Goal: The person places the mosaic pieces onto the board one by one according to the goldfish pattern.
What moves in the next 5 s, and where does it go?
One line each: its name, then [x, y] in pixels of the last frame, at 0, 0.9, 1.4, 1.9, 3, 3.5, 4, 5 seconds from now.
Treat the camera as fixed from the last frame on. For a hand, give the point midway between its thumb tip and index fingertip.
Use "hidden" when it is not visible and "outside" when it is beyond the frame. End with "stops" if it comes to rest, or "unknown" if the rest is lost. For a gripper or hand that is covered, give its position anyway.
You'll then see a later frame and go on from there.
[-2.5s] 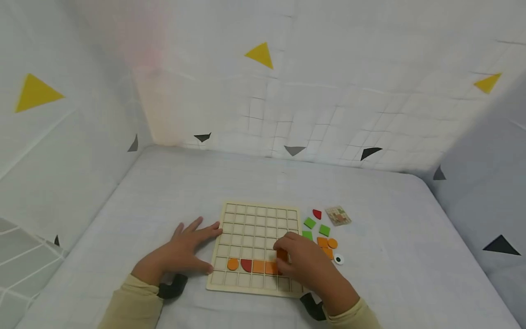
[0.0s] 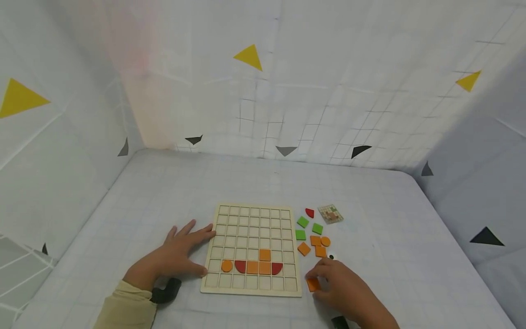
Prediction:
orange square tile: [313, 284] [307, 279] [265, 262] [256, 257] [253, 254] stops
right hand: [315, 291] [302, 285] [265, 265] [255, 257] [256, 250] [260, 254] [272, 250] [333, 259]

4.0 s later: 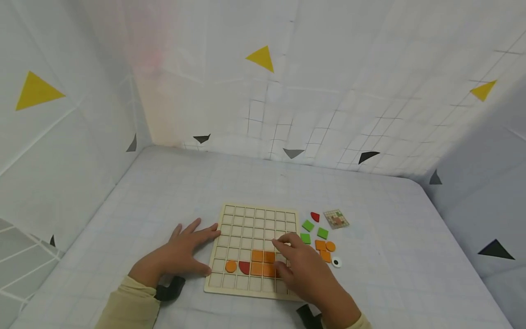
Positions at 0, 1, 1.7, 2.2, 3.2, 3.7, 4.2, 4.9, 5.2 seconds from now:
white round eye tile: [336, 261] [336, 261] [309, 257] [248, 252] stops
orange round tile: [345, 300] [345, 300] [345, 300] [345, 300] [345, 300] hidden hidden [340, 298] [314, 280]
right hand: [277, 252] [338, 265] [304, 260] [248, 256] [264, 260] [312, 271] [333, 301] [337, 304] [312, 285]

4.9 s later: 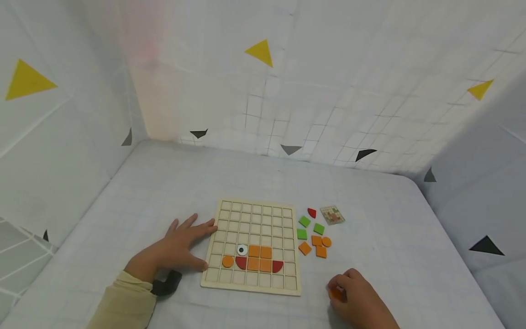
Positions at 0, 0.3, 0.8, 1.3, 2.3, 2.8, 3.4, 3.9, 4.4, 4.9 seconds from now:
orange round tile: [336, 292] [311, 276] [236, 253] [217, 245] stops
right hand: [333, 298] [309, 281] [237, 258] [222, 249] [247, 246] [295, 234] [331, 242] [329, 248] [332, 246] [330, 250]

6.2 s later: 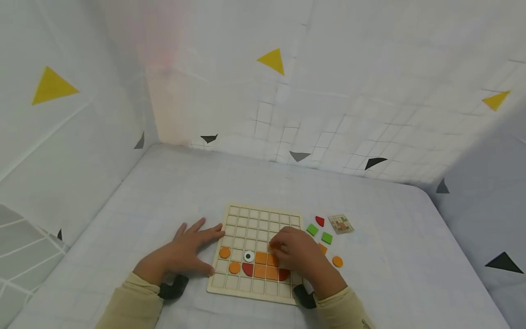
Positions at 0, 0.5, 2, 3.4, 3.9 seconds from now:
right hand: [278, 250] [277, 252] [337, 262] [276, 259] [272, 256]

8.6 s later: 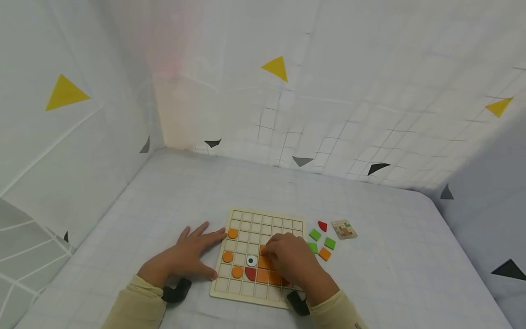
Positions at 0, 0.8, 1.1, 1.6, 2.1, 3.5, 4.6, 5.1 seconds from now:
orange square tile: [325, 254] hidden hidden [326, 254] [325, 253] [255, 249] stops
right hand: [270, 254] [292, 251] [304, 252] [325, 252] [326, 254] [255, 252] [270, 250] [289, 248]

